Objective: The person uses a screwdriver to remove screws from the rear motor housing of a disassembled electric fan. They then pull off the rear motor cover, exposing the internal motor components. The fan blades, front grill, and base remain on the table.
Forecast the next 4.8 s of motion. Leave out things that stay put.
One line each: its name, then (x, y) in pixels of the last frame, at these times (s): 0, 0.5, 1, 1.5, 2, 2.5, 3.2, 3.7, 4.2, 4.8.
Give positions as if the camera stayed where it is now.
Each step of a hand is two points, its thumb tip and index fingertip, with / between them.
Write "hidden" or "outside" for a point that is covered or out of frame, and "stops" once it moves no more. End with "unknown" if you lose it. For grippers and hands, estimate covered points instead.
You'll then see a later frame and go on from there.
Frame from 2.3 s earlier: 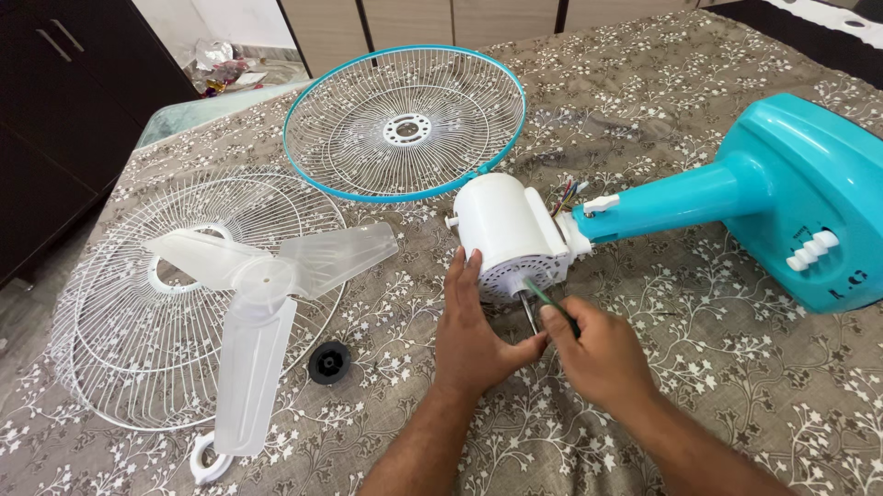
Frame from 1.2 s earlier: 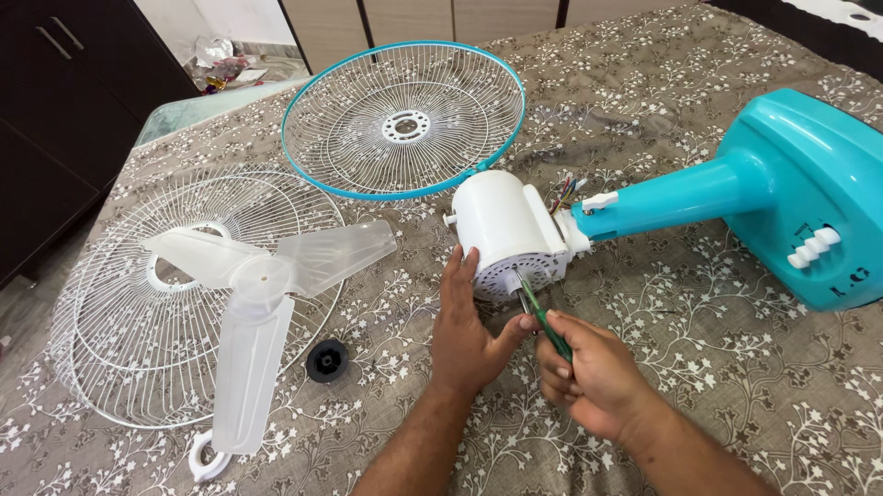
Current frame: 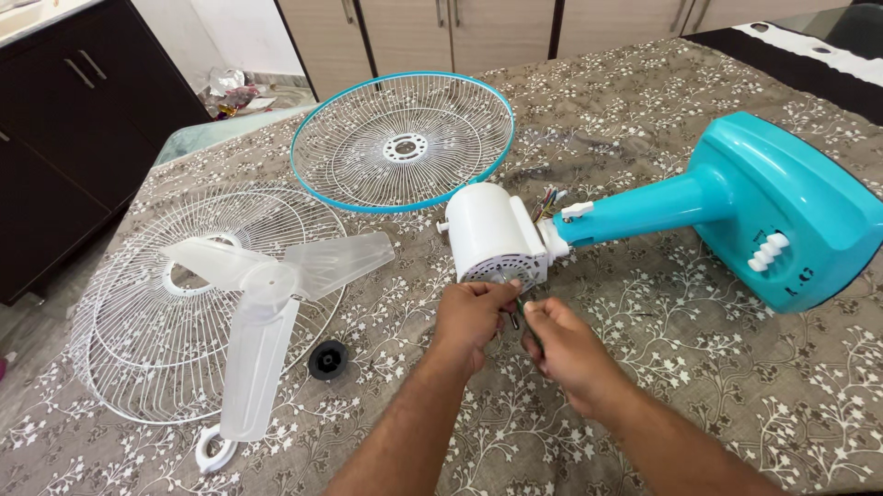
green-handled screwdriver: (528, 317) (520, 318) (518, 315) (517, 314) (515, 317) (519, 317) (515, 308) (505, 317) (514, 312) (513, 319)
left hand: (518, 282)/(513, 301) (508, 282)/(512, 295) (516, 283)/(510, 301) (500, 281)/(517, 290) (508, 280)/(510, 297) (508, 282)/(507, 306) (501, 289)/(519, 294) (496, 286)/(517, 290) (511, 286)/(517, 300) (502, 295)/(521, 294)
right hand: (530, 309)/(525, 323) (531, 320)/(516, 324) (513, 324)/(520, 315) (536, 315)/(519, 325) (524, 312)/(514, 329) (530, 318)/(529, 325) (527, 319)/(523, 328) (533, 314)/(517, 328) (518, 331)/(521, 329) (529, 333)/(515, 337)

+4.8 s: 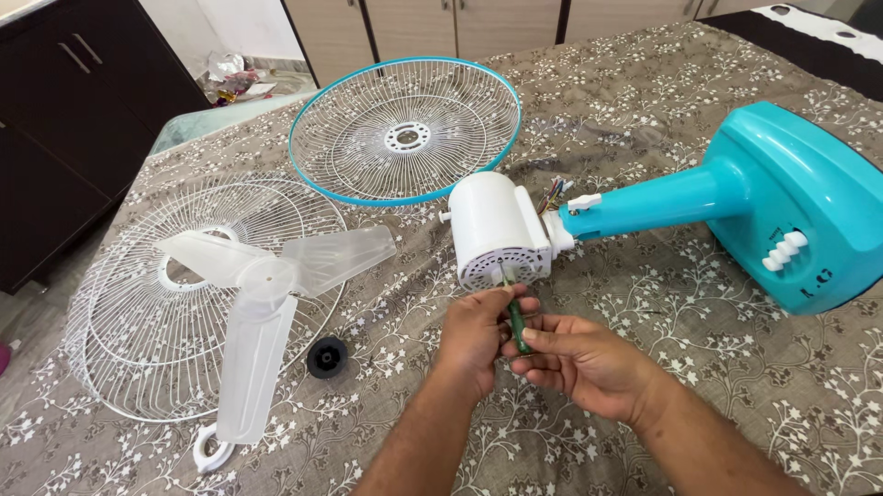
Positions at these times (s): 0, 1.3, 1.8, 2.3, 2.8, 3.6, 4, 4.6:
right hand: (531, 331)/(517, 335) (540, 328)/(517, 334) (544, 321)/(523, 325) (543, 314)/(519, 322) (527, 316)/(523, 321) (531, 318)/(520, 331) (530, 320)/(527, 324) (536, 325)/(521, 320)

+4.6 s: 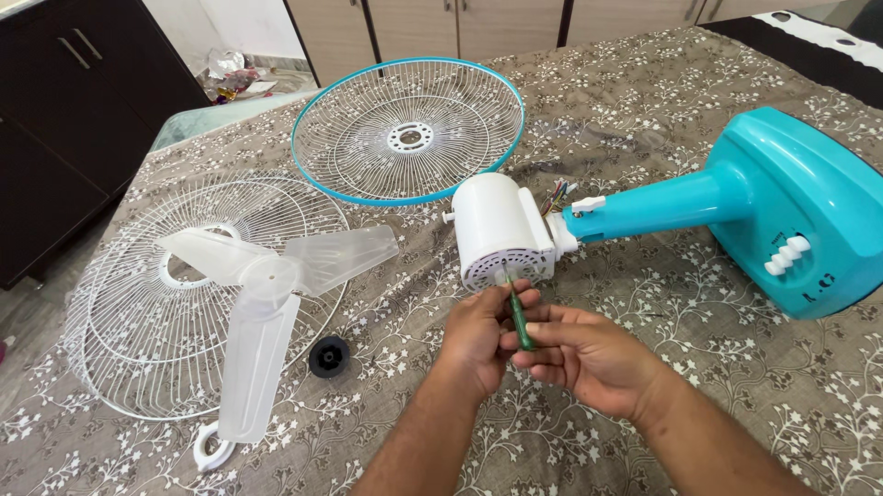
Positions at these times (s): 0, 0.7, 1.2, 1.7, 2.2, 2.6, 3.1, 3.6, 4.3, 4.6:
green-handled screwdriver: (519, 317) (521, 312) (523, 307) (521, 312) (536, 306) (550, 296) (550, 277) (556, 237) (561, 246) (559, 253)
left hand: (500, 289)/(521, 287) (505, 287)/(520, 288) (512, 282)/(519, 296) (509, 277)/(510, 296) (513, 281)/(521, 286) (512, 282)/(520, 285) (521, 295)/(501, 291) (526, 300)/(502, 274) stops
right hand: (538, 325)/(523, 320) (532, 335)/(526, 318) (527, 328)/(527, 327) (532, 330)/(527, 329) (527, 331)/(535, 300) (536, 301)/(536, 278) (537, 280)/(539, 262) (546, 234)/(546, 237) (566, 240)/(559, 242) (565, 248)/(557, 247)

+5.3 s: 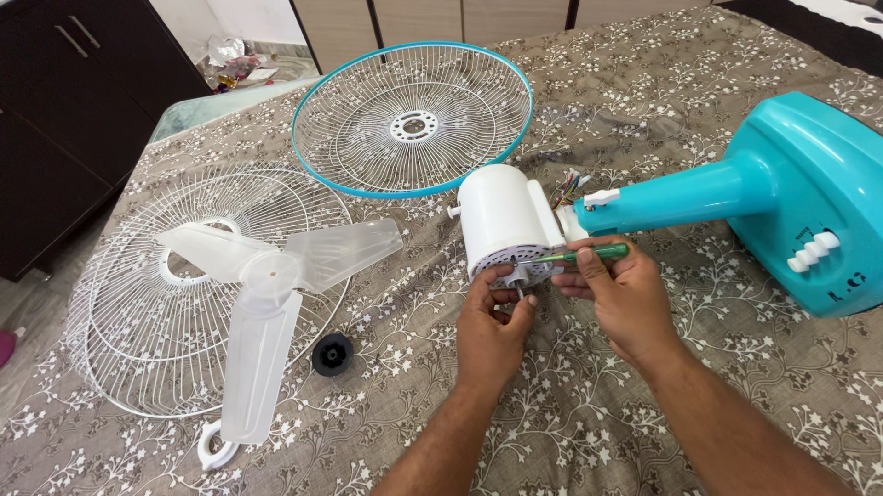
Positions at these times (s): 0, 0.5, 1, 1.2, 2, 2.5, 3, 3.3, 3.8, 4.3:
green-handled screwdriver: (577, 255) (572, 267) (570, 276) (574, 281) (612, 299) stops
small metal screw: (513, 265) (506, 279) (501, 287) (499, 292) hidden hidden hidden hidden hidden hidden
left hand: (533, 300)/(512, 272) (529, 298)/(508, 279) (522, 298)/(511, 285) (507, 301)/(506, 289) (515, 324)/(507, 319) (505, 328)/(498, 323) (491, 326)/(480, 332) (385, 352)/(377, 356) (342, 376)/(339, 377) (338, 382)/(309, 360)
right hand: (584, 250)/(573, 250) (581, 262)/(570, 262) (578, 274)/(567, 271) (586, 277)/(574, 275) (615, 290)/(611, 295) (612, 291)/(607, 295) stops

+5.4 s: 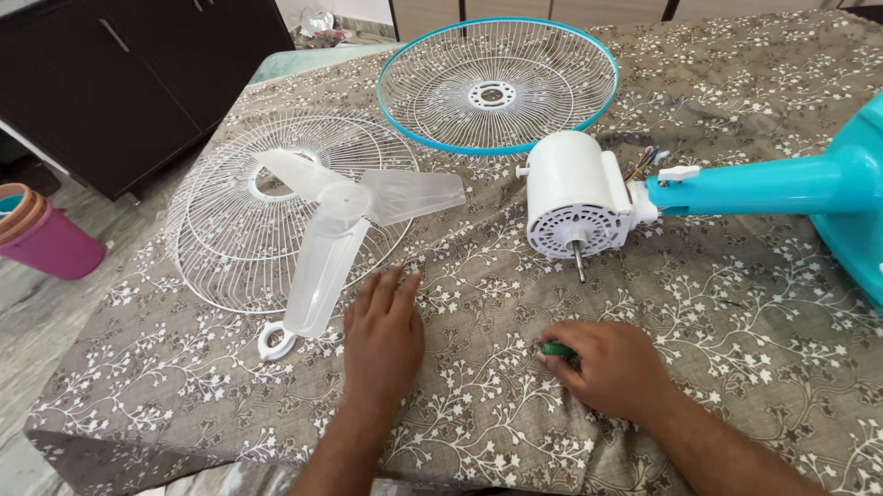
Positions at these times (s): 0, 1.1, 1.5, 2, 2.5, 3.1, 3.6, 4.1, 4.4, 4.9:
green-handled screwdriver: (556, 350) (559, 352) (563, 350) (665, 307) (653, 302) (637, 307) (635, 294) (644, 290) (636, 285) (607, 294)
left hand: (413, 307)/(412, 277) (407, 306)/(417, 296) (434, 286)/(441, 286) (562, 284)/(535, 207) (549, 250)/(545, 224) (548, 238)/(540, 239) (531, 225)/(576, 228) (529, 228)/(572, 239) (529, 224)/(576, 240) (518, 226)/(584, 241)
right hand: (545, 361)/(546, 338) (546, 363)/(548, 343) (552, 356)/(555, 343) (659, 296)/(630, 302) (663, 283)/(629, 297) (643, 294)/(599, 301) (656, 279)/(606, 282) (670, 283)/(648, 284) (672, 285)/(634, 277) (604, 314)/(599, 298)

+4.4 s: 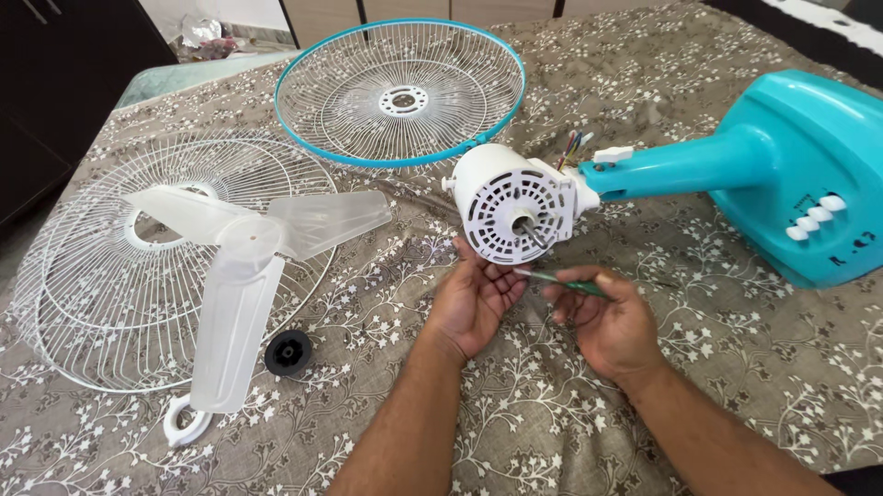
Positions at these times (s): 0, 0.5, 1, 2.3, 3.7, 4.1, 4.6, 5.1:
green-handled screwdriver: (571, 284) (547, 297) (539, 319) (540, 317) (542, 290) (556, 309) (546, 302) (546, 298)
teal fan body with white motor housing: (512, 204) (507, 209) (506, 217) stops
left hand: (459, 237)/(507, 247) (447, 241)/(516, 246) (445, 234)/(517, 241) (442, 238)/(524, 242) (457, 234)/(527, 249) stops
right hand: (604, 279)/(568, 276) (547, 319)/(539, 302) (553, 316)/(537, 348) (553, 318)/(533, 342) (550, 305)/(555, 335) (542, 311)/(563, 305) (542, 313)/(562, 318) (544, 320)/(546, 309)

